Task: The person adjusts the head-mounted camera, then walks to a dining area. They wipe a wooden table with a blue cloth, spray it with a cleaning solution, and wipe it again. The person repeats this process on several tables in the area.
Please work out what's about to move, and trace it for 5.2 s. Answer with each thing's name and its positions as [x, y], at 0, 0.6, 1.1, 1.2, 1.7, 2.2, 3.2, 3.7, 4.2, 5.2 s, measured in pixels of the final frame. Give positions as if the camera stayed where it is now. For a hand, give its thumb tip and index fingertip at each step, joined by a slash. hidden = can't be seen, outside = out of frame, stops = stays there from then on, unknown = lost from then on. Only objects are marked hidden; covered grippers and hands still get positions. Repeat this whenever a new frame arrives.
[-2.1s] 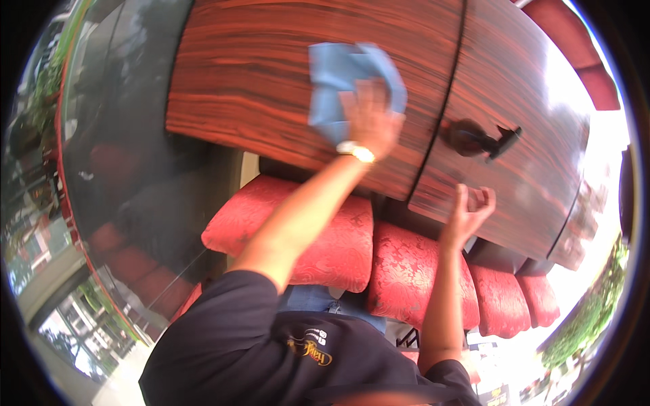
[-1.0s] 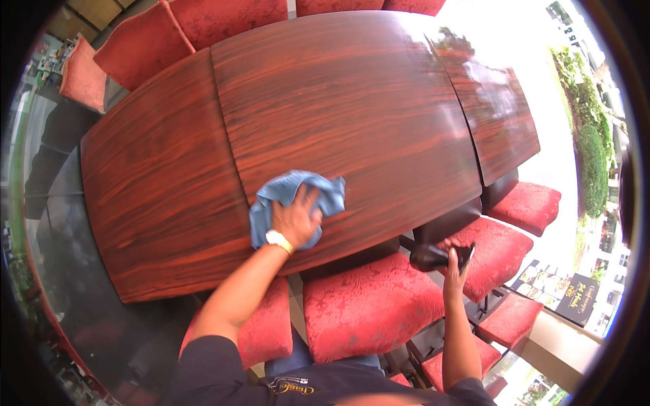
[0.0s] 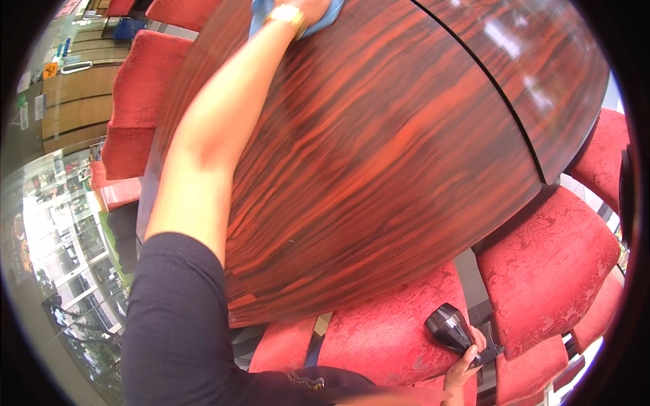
blue cloth: [297, 14] [249, 147] [332, 160] [246, 218] [412, 125] [394, 232] [398, 328] outside [505, 390] outside
black spray bottle: [457, 334] [449, 328] [457, 321] [454, 322] [453, 320] [462, 311] outside outside outside outside
left hand: outside [278, 124]/[243, 122] [365, 170]/[351, 134] [272, 228]/[247, 211] [485, 122]/[457, 85] [425, 267]/[436, 240] [413, 341]/[423, 316] outside/[458, 404] [507, 393]/[511, 386] outside
right hand: [474, 348]/[473, 331] [466, 344]/[469, 328] [471, 337]/[472, 324] [469, 337]/[472, 324] [467, 335]/[470, 322] [474, 329]/[482, 314] outside outside outside outside

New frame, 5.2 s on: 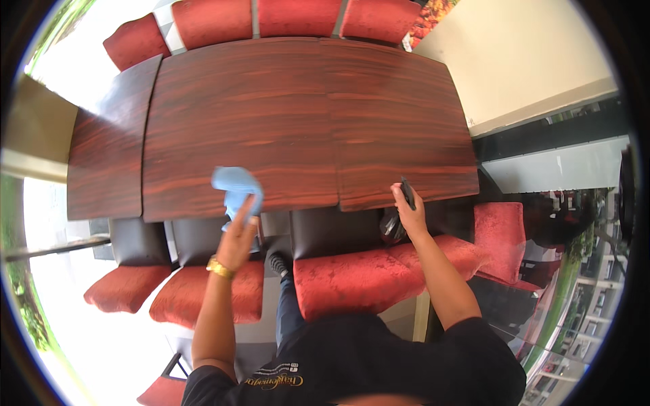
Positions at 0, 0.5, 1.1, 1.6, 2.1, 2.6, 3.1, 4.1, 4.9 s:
blue cloth: [239, 193] [346, 130] [399, 64] [390, 65] [404, 84] [363, 102] [447, 139] [410, 200] [446, 158]
black spray bottle: [398, 213] [469, 179] [473, 180] [473, 179] [471, 188] [474, 191] [485, 247] [479, 216] [439, 245]
left hand: [255, 220]/[252, 200] [359, 137]/[357, 117] [409, 57]/[405, 47] [400, 69]/[399, 57] [419, 92]/[413, 77] [371, 112]/[363, 94] [461, 152]/[462, 137] [416, 220]/[425, 209] [455, 174]/[461, 165]
right hand: [397, 188]/[395, 187] [479, 171]/[481, 166] [467, 177]/[473, 173] [468, 177]/[475, 172] [463, 184]/[471, 179] [470, 185]/[475, 182] [486, 245]/[488, 241] [476, 213]/[481, 208] [433, 246]/[443, 242]

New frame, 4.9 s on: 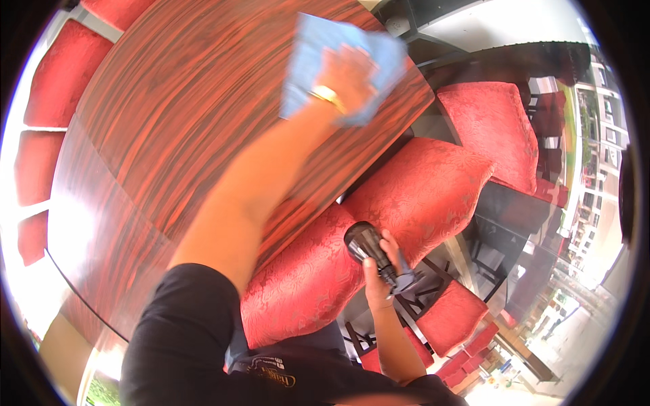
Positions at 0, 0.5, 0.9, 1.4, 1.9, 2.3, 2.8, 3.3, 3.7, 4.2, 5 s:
blue cloth: [340, 69] [248, 25] [102, 141] [151, 325] [57, 224] [122, 143] [89, 291] [108, 240] [202, 288] [117, 270] [112, 310]
black spray bottle: [376, 254] [364, 252] [287, 181] [175, 123] [188, 124] [201, 118] [141, 160] [168, 258] [184, 199] [204, 149] [198, 164]
left hand: [370, 86]/[373, 62] [258, 9]/outside [109, 135]/[94, 128] [153, 320]/[137, 323] [53, 206]/[49, 204] [122, 138]/[120, 119] [87, 282]/[81, 284] [117, 229]/[106, 218] [213, 299]/[211, 284] [122, 249]/[109, 247] [112, 296]/[105, 299]
right hand: [367, 262]/[382, 243] [352, 260]/[368, 242] [283, 183]/[287, 150] [165, 123]/[170, 109] [180, 122]/[184, 106] [188, 121]/[202, 102] [131, 147]/[125, 129] [157, 254]/[165, 246] [158, 172]/[170, 146] [185, 138]/[195, 120] [188, 157]/[194, 143]

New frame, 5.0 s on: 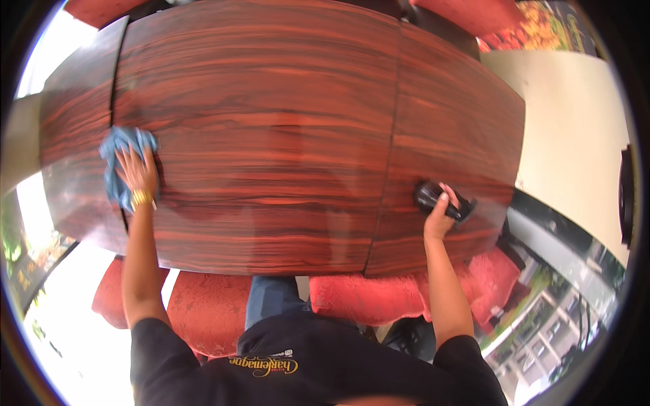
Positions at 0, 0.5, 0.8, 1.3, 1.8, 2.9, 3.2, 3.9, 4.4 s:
blue cloth: [129, 164] [364, 84] [364, 224] [191, 297] [185, 306] [110, 300] [118, 289] [98, 291] [71, 228]
black spray bottle: [441, 201] [442, 198] [438, 189] [375, 250] [374, 271] [158, 325] [148, 319] [113, 294] [92, 290]
left hand: [147, 152]/[129, 144] [394, 103]/[397, 82] [372, 258]/[380, 243] [189, 307]/[190, 305] [200, 313]/[197, 309] [96, 295]/[105, 290] [98, 279]/[102, 275] [98, 285]/[100, 283] [67, 222]/[72, 225]
right hand: [446, 195]/[445, 187] [445, 190]/[443, 184] [439, 180]/[443, 175] [379, 246]/[375, 232] [377, 272]/[379, 257] [150, 321]/[153, 318] [141, 315]/[144, 310] [108, 288]/[107, 278] [84, 281]/[90, 278]

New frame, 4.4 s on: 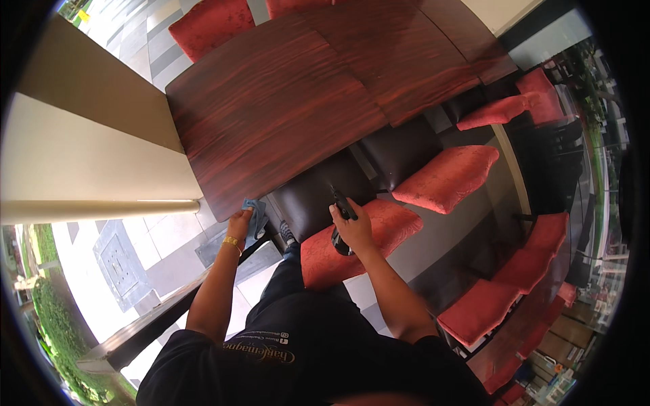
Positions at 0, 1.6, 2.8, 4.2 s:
blue cloth: [255, 216] [234, 53] [229, 128] [387, 112]
black spray bottle: [343, 223] [397, 106] [403, 177] [409, 221]
left hand: [249, 206]/[253, 214] [258, 39]/[248, 32] [255, 121]/[240, 113] [383, 129]/[392, 120]
right hand: [332, 208]/[335, 206] [393, 97]/[400, 97] [402, 171]/[408, 169] [405, 220]/[418, 220]

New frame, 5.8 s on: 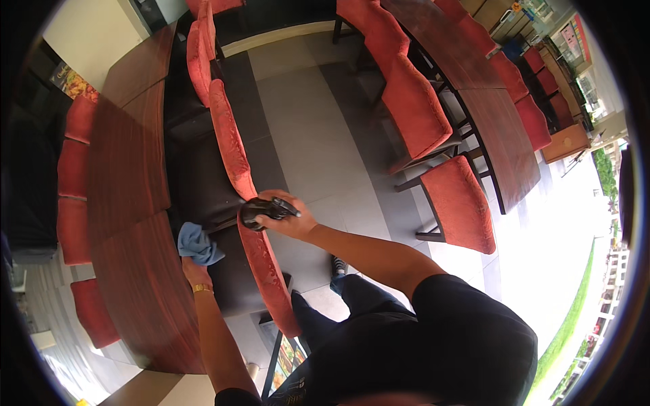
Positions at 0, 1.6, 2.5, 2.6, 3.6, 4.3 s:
blue cloth: [199, 244] [351, 180] [326, 56] [333, 49] [352, 23] [334, 7]
black spray bottle: [266, 212] [438, 291] [424, 90] [423, 84] [382, 41] [342, 29]
red-backed chair: [386, 41] [386, 41] [386, 41] [386, 41] [372, 33] [357, 18]
left hand: [183, 247]/[189, 237] [349, 166]/[340, 168] [327, 48]/[324, 46] [332, 41]/[329, 39] [351, 20]/[359, 21] [341, 3]/[351, 1]
right hand: [259, 220]/[262, 199] [436, 286]/[436, 288] [417, 86]/[421, 88] [415, 81]/[420, 82] [382, 38]/[390, 46] [345, 26]/[351, 34]

